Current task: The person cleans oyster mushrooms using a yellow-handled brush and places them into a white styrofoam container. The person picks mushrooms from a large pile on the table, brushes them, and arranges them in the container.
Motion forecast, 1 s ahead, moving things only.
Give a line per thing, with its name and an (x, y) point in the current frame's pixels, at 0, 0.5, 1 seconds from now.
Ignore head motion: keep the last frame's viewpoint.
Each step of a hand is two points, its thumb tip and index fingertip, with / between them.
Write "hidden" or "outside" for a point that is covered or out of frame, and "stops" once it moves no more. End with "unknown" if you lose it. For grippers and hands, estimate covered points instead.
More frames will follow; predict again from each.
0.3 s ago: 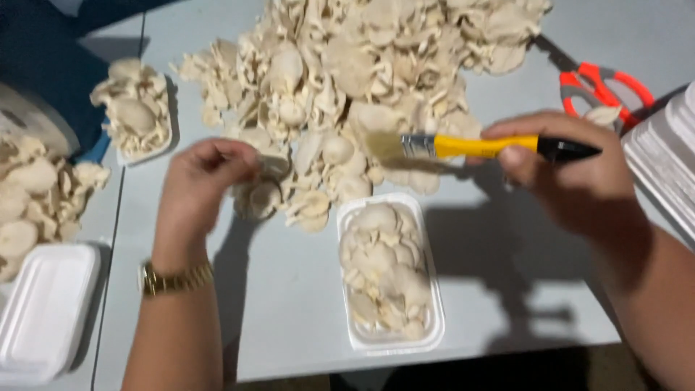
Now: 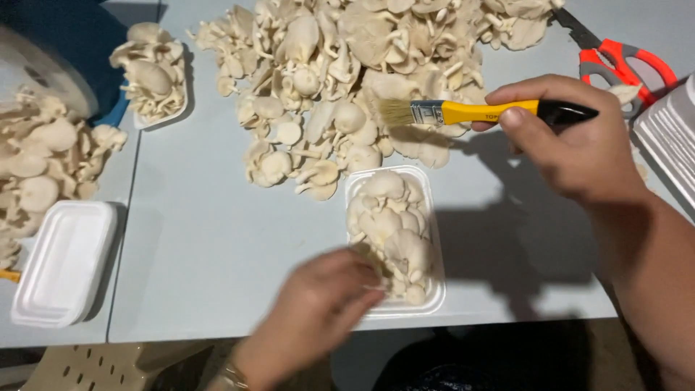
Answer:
small oyster mushroom: (369, 260) (377, 264) (375, 245)
left hand: (384, 289)/(380, 278) (387, 295)/(386, 279) (220, 79)/(233, 81)
right hand: (502, 110)/(489, 102) (496, 118)/(484, 107) (494, 124)/(478, 111)

